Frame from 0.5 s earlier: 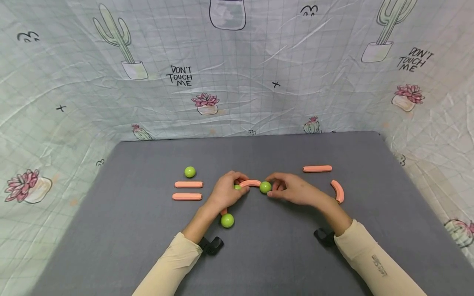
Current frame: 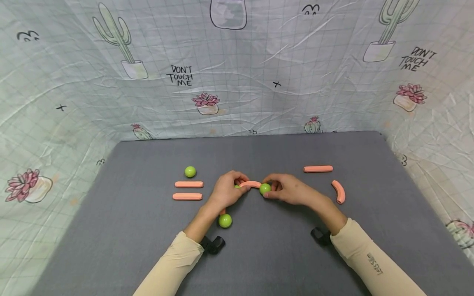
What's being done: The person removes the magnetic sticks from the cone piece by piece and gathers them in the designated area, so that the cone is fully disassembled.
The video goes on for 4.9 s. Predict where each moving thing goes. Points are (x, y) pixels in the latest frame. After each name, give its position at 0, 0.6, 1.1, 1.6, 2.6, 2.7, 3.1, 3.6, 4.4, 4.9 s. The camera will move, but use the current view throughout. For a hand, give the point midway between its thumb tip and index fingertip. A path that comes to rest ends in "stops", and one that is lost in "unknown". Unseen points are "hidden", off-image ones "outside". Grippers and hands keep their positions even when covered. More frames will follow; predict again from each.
green magnetic ball: (265, 189) (267, 191) (268, 183) (260, 177) (241, 172) (239, 172) (231, 172) (223, 170) (219, 167) (219, 169)
curved pink magnetic stick: (223, 211) hidden hidden hidden (226, 196) stops
left hand: (249, 185) (248, 186) (247, 187) (243, 189) (236, 191) stops
right hand: (262, 191) (263, 193) (265, 186) (257, 179) (238, 174) (237, 173) (229, 173) (222, 170) (216, 167) (227, 169)

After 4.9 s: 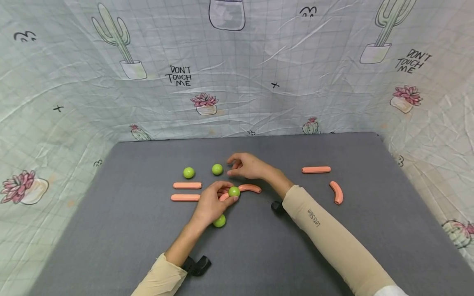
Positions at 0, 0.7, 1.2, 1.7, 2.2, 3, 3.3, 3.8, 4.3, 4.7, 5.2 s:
curved pink magnetic stick: (250, 187) (251, 188) (250, 188) (251, 188) (253, 190) (261, 188) (268, 187) (276, 186) (286, 185) (296, 184) (308, 183)
right hand: (225, 169) (239, 182) (246, 188) (247, 192) (246, 192) (252, 187) (260, 189) (270, 190) (280, 188) (291, 188) (303, 184)

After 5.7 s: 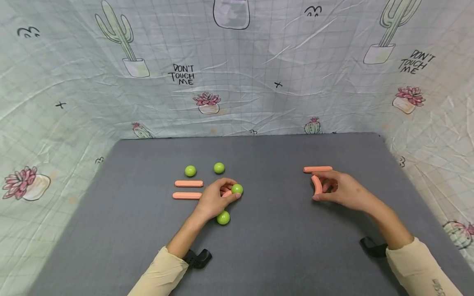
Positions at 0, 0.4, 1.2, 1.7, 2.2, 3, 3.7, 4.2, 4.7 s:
right hand: (309, 185) (314, 190) (319, 195) (318, 192) (320, 194) (310, 187) (279, 186) (262, 189) (248, 192)

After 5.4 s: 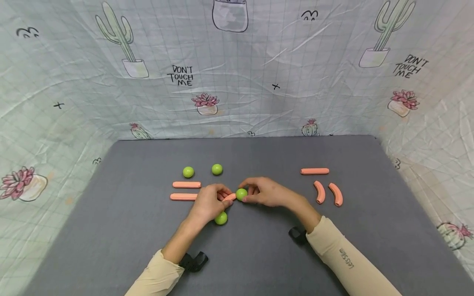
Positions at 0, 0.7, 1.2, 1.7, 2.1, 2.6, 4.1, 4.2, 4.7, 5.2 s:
green magnetic ball: (241, 194) (242, 194) (243, 196) (245, 197) (249, 190) (245, 182) (232, 169) stops
right hand: (239, 196) (239, 197) (239, 198) (241, 200) (247, 192) (242, 184) (230, 170) (230, 170) (234, 168) (242, 179)

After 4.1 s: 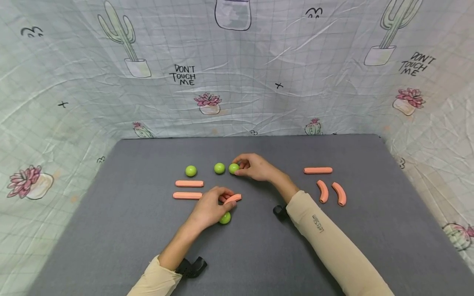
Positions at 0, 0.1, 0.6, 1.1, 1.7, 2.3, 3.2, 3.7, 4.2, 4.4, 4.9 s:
curved pink magnetic stick: (232, 199) (231, 199) (232, 200) (239, 199) (250, 198) (251, 198) (254, 196) (257, 194) (266, 191) (271, 190) (284, 188)
green magnetic ball: (224, 217) (225, 217) (225, 218) (229, 214) (235, 204) (236, 202) (238, 198) stops
right hand: (232, 169) (232, 170) (236, 167) (244, 179) (252, 199) (252, 202) (252, 198) (254, 195) (262, 192) (265, 191) (277, 192)

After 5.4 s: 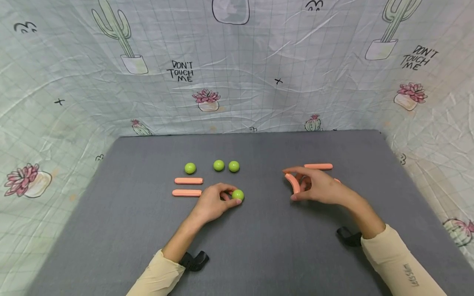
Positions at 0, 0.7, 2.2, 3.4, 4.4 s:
curved pink magnetic stick: (294, 183) (308, 181) (312, 189) stops
green magnetic ball: (238, 195) (238, 195) (238, 195) (228, 179) (207, 163)
left hand: (238, 198) (238, 198) (238, 198) (228, 180) (206, 162)
right hand: (287, 187) (301, 184) (305, 190) stops

